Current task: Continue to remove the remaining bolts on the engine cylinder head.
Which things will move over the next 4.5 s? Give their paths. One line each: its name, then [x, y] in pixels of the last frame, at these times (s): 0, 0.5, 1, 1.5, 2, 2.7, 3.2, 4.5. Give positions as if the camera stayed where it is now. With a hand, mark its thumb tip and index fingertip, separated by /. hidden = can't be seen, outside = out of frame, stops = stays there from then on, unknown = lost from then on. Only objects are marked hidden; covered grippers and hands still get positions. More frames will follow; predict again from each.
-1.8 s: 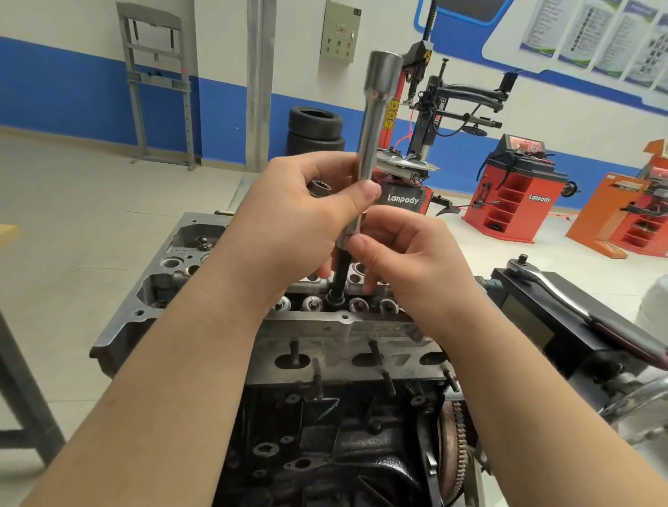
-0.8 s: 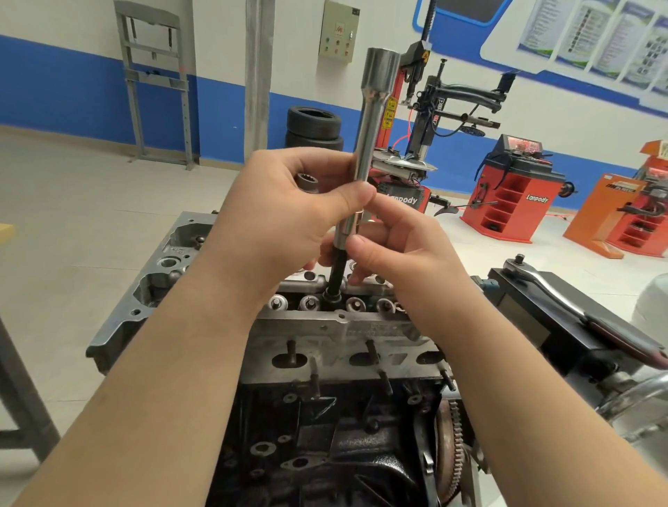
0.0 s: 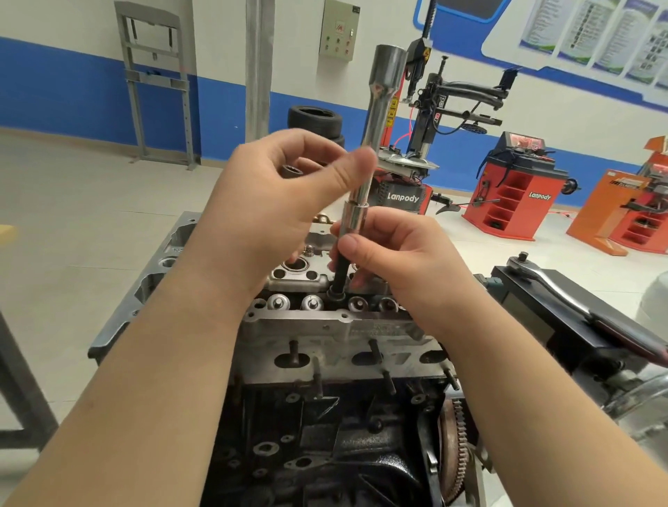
chrome socket extension with black bit: [364, 172] [401, 148] [426, 155] [422, 156] [408, 163] [378, 174] [365, 161] [368, 163]
long dark cylinder head bolt: [291, 172] hidden hidden hidden hidden [304, 224] [316, 195] [308, 185]
left hand: [369, 154]/[348, 166] [349, 263]/[338, 255] [346, 299]/[362, 285] [358, 299]/[357, 291] [363, 301]/[354, 282] [368, 246]/[336, 239] [376, 179]/[382, 167] [382, 198]/[372, 178]
right hand: [344, 240]/[335, 233] [365, 223]/[354, 211] [385, 205]/[372, 203] [390, 202]/[375, 205] [382, 207]/[367, 214] [357, 229]/[343, 213] [352, 229]/[339, 232] [324, 261]/[342, 249]

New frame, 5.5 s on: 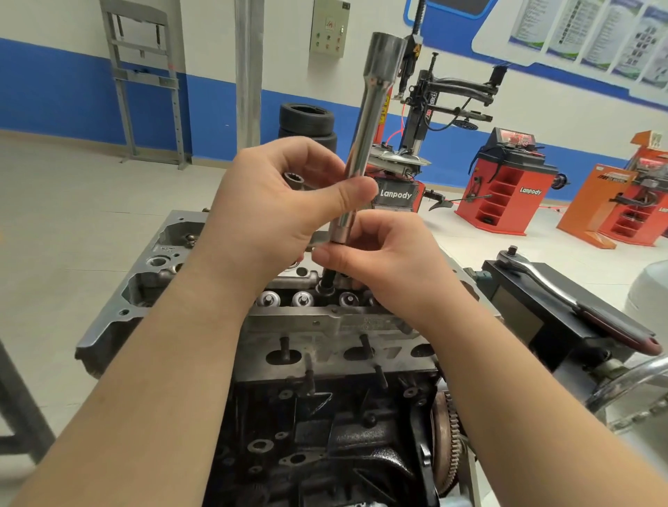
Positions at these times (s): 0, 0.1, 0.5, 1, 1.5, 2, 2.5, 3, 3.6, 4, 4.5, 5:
chrome socket extension with black bit: [357, 160] [358, 161] [347, 159] [349, 159] [437, 148] [433, 156] [430, 156] [425, 158] [457, 201] [446, 198] [430, 191] [431, 195]
long dark cylinder head bolt: [294, 182] [300, 188] [296, 185] [292, 183] hidden hidden hidden [254, 155] [302, 219] [337, 223] [356, 223] [345, 199]
long dark cylinder head bolt: [326, 291] [326, 290] [326, 290] [326, 288] [331, 284] [328, 285] [327, 286] [323, 194] [312, 220] [352, 215] [372, 216] [359, 197]
left hand: [368, 179]/[348, 174] [363, 174]/[361, 163] [371, 182]/[351, 174] [373, 168]/[340, 173] [354, 298]/[341, 273] [342, 298]/[344, 275] [345, 300]/[349, 285] [301, 124]/[302, 136] [293, 141]/[288, 145] [335, 134]/[353, 157] [346, 146]/[362, 163] [325, 149]/[332, 134]
right hand: [316, 251]/[336, 256] [326, 245]/[325, 250] [317, 250]/[340, 261] [317, 243]/[339, 262] [363, 209]/[361, 222] [369, 203]/[363, 216] [366, 206]/[359, 218] [363, 209]/[357, 221] [414, 229]/[424, 216] [407, 233]/[411, 223] [394, 242]/[408, 234] [396, 241]/[402, 238]

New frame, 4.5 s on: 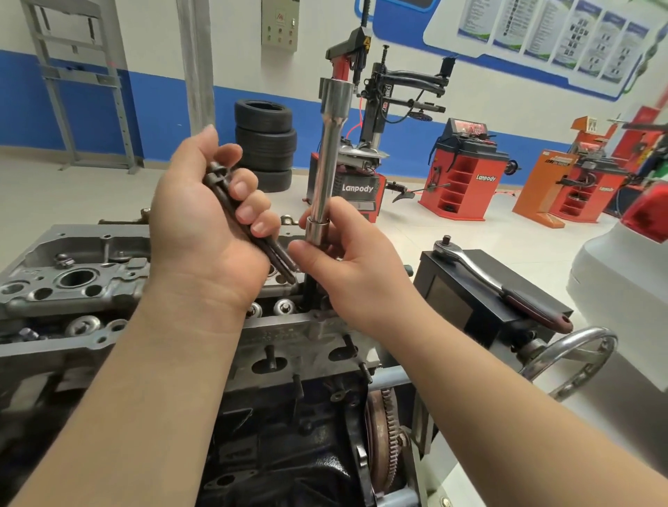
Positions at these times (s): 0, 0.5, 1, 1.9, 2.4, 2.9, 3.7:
chrome socket extension with black bit: [324, 188] [326, 192] [329, 195] [329, 196] [328, 196] [331, 175] [321, 171]
ratchet wrench with red and black handle: [501, 286] [501, 286] [501, 286] [501, 286] [501, 286] [501, 286] [449, 255]
long dark cylinder head bolt: [247, 227] [240, 201] [244, 198] [250, 216] [252, 204] [293, 177] [298, 198]
long dark cylinder head bolt: [256, 220] [248, 199] [252, 192] [255, 208] [257, 193] [309, 154] [310, 174]
left hand: [226, 144]/[242, 161] [208, 148]/[212, 131] [231, 137]/[229, 121] [212, 142]/[240, 148] [247, 132]/[279, 130] [341, 165]/[344, 149] [330, 171]/[334, 164]
right hand: [291, 245]/[304, 235] [294, 243]/[300, 240] [296, 231]/[297, 242] [294, 234]/[295, 247] [294, 240]/[293, 254] [298, 252]/[291, 250] [427, 248]/[424, 246]

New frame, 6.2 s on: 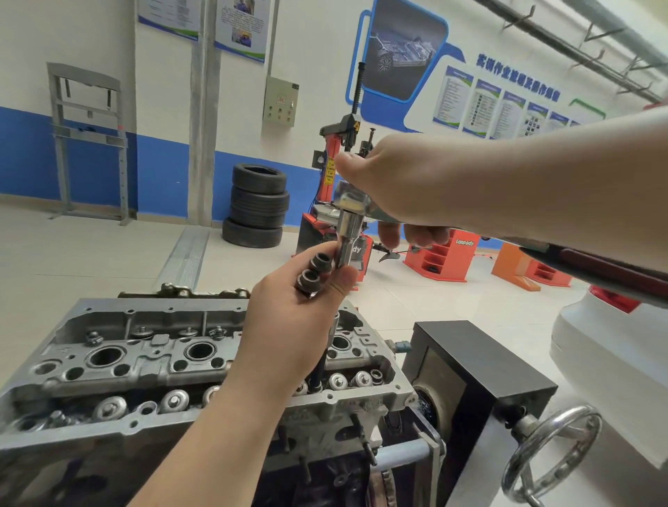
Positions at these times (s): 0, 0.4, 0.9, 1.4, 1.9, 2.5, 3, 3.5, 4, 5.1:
ratchet wrench with red and black handle: hidden [369, 198] [355, 193] [379, 197] [367, 196] hidden hidden hidden hidden [373, 194]
long dark cylinder head bolt: [308, 282] [311, 282] [304, 279] [310, 285] [303, 286] [300, 288] [306, 288] [312, 297] [309, 290] [308, 309]
long dark cylinder head bolt: [320, 264] [324, 266] [316, 261] [325, 268] [319, 270] [316, 270] [323, 272] [332, 289] [327, 277] [325, 300]
left hand: [354, 263]/[351, 242] [343, 258]/[354, 279] [341, 262]/[343, 262] [344, 272]/[357, 296] [345, 275]/[353, 280] [346, 275]/[344, 292] [347, 291]/[349, 290] [347, 302]/[345, 307] [343, 288]/[346, 306] [351, 305]/[352, 301]

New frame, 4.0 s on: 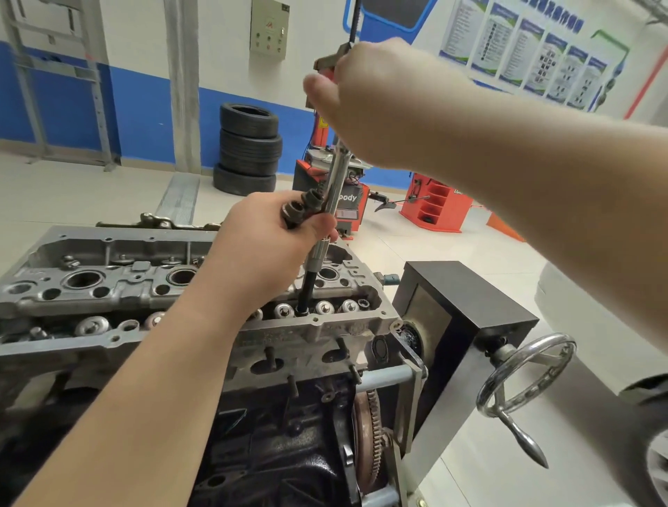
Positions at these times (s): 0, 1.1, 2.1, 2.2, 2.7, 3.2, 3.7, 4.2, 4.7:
chrome socket extension with black bit: [325, 217] [324, 208] [328, 212] [328, 212] [328, 212] [328, 212] [326, 205] [314, 222] [317, 260]
ratchet wrench with red and black handle: hidden [357, 95] [473, 118] [473, 118] [473, 118] [473, 118] [464, 106] [497, 140] [520, 147]
long dark cylinder head bolt: [293, 213] [291, 233] [153, 210] [143, 212] [142, 212] [261, 177] [314, 215] [301, 226] [313, 182]
long dark cylinder head bolt: [312, 200] [310, 224] [165, 206] [155, 209] [155, 209] [271, 172] [320, 215] [309, 220] [320, 166]
left hand: [329, 212]/[332, 231] [336, 227]/[339, 227] [177, 209]/[150, 227] [165, 213]/[141, 227] [158, 211]/[135, 227] [307, 114]/[331, 141] [331, 157]/[353, 206] [320, 158]/[346, 201] [343, 174]/[347, 209]
right hand: [324, 84]/[362, 101] [302, 73]/[332, 112] [375, 273]/[370, 264] [375, 273]/[366, 264] [381, 275]/[366, 269] [462, 22]/[427, 27] [320, 76]/[367, 117] [273, 72]/[343, 99] [295, 74]/[348, 101]

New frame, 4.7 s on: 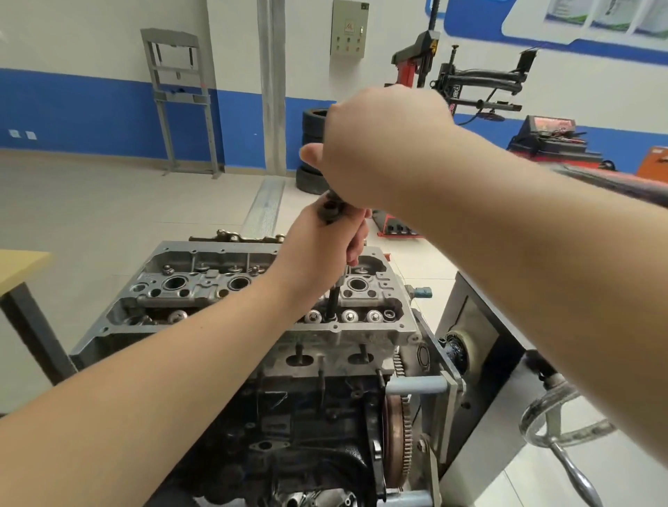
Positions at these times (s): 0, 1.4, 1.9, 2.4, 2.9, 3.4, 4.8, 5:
chrome socket extension with black bit: [336, 277] [337, 246] [347, 233] [339, 218] [338, 220] [334, 227] stops
ratchet wrench with red and black handle: [543, 169] [456, 148] [442, 154] [432, 144] [414, 137] [387, 123] [263, 132] [263, 132]
long dark cylinder head bolt: [330, 212] [311, 214] [305, 210] [335, 103] [348, 127] [342, 128] [81, 121] outside
long dark cylinder head bolt: [336, 198] [320, 200] [314, 192] [358, 94] [373, 116] [362, 118] [110, 112] outside
left hand: [358, 203]/[360, 234] [345, 196]/[360, 219] [338, 182]/[363, 188] [376, 109]/[397, 142] [387, 122]/[393, 155] [373, 124]/[372, 155] outside/[202, 74] outside
right hand: [312, 125]/[356, 143] [295, 123]/[345, 153] [350, 235]/[343, 225] [359, 190]/[326, 235] [325, 201]/[318, 229] [316, 213]/[319, 226] [150, 209]/[141, 231] outside

